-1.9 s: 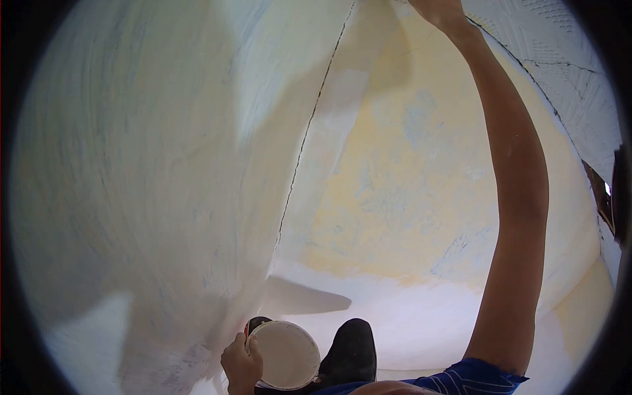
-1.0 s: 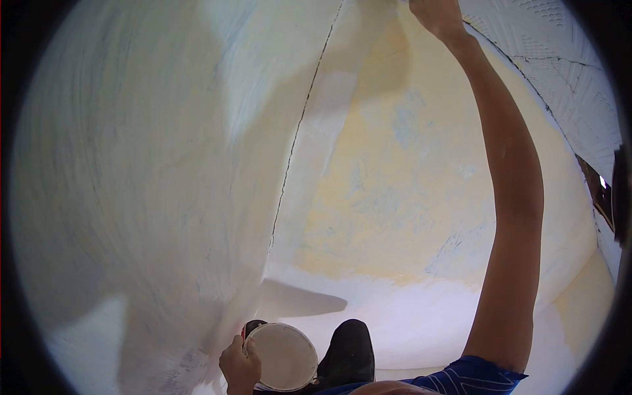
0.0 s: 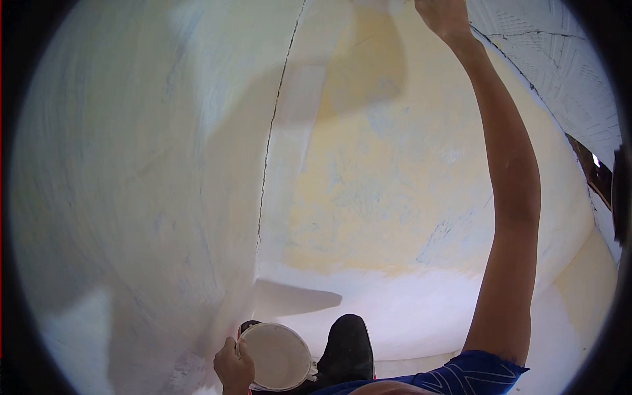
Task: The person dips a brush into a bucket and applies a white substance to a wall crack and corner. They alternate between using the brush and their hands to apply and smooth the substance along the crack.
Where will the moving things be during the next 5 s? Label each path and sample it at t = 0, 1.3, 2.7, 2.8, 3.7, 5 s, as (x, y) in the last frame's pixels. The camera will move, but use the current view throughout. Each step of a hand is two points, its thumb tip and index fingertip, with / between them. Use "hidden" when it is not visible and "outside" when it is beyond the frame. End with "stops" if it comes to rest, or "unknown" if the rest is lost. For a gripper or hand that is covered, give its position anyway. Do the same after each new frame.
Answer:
wide paintbrush with red-tipped handle: hidden hidden (363, 100) (373, 72) (351, 74) hidden
right hand: outside outside (373, 92)/(370, 87) (377, 66)/(376, 59) (350, 61)/(352, 58) unknown

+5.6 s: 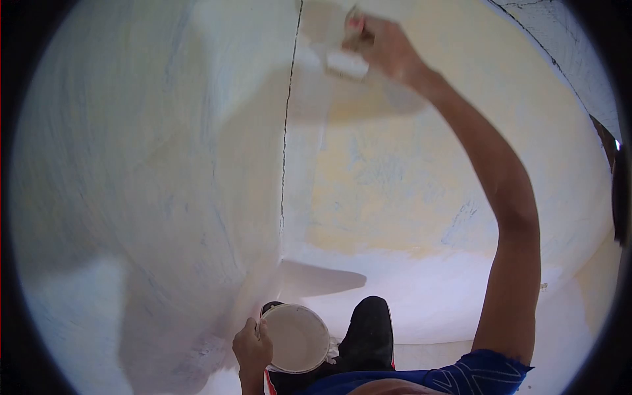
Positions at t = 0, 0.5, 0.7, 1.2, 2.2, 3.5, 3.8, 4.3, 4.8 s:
wide paintbrush with red-tipped handle: (350, 53) (352, 23) (331, 91) hidden hidden (333, 209) (319, 267) (295, 334) (280, 339)
right hand: (346, 43)/(348, 35) (359, 42)/(342, 32) (338, 98)/(328, 91) unknown

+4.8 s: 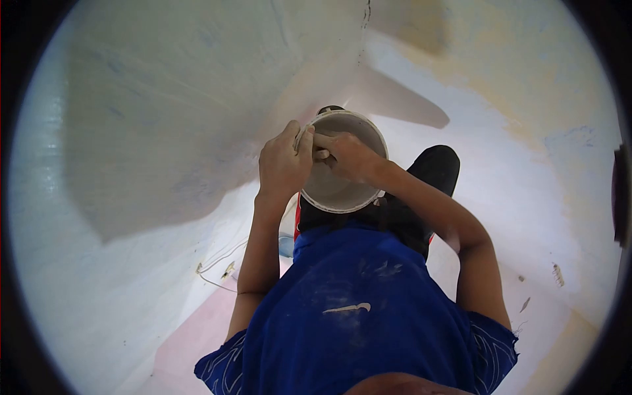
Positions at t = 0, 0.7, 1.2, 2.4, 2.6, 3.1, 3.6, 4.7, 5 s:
white paint bucket: (341, 166) (343, 166) (343, 165) (340, 164) (340, 163) (341, 162) (340, 161) (345, 154) (348, 156)
wide paintbrush with red-tipped handle: (325, 155) (325, 152) (318, 159) (330, 154) (329, 147) (326, 153) (356, 143) (396, 133) (468, 60)
right hand: (326, 157)/(312, 142) (328, 157)/(315, 144) (319, 165)/(306, 156) (337, 160)/(328, 156) (339, 153)/(328, 147) (339, 156)/(329, 154) (367, 147)/(363, 141) (422, 123)/(414, 122) (498, 62)/(492, 60)

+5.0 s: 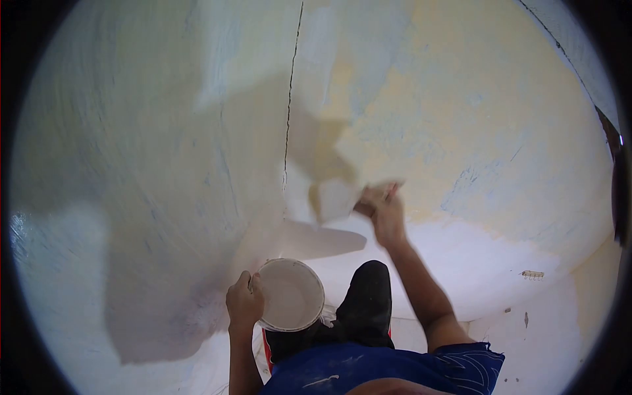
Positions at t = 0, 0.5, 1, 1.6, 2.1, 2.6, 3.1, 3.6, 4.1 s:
wide paintbrush with red-tipped handle: (349, 198) (344, 100) (361, 62) (322, 164) (329, 107) (331, 154) (365, 110) (343, 177) (334, 166)
right hand: (367, 189)/(365, 189) (338, 129)/(335, 123) (358, 65)/(357, 64) (321, 174)/(318, 172) (320, 128)/(326, 125) (328, 155)/(333, 157) (360, 138)/(360, 137) (340, 178)/(339, 176) (329, 186)/(329, 186)

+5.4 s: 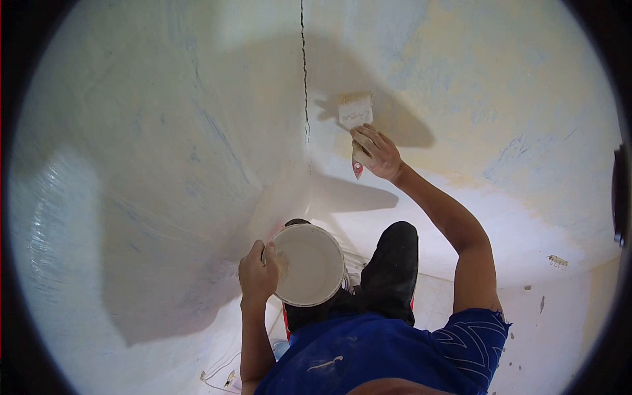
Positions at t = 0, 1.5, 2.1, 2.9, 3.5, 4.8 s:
wide paintbrush with red-tipped handle: (357, 124) (291, 274) (293, 275) (329, 238) (334, 236) (373, 150)
right hand: (357, 148)/(359, 149) (302, 281)/(286, 271) (300, 281)/(291, 271) (346, 215)/(342, 216) (354, 220)/(348, 223) (382, 147)/(387, 146)

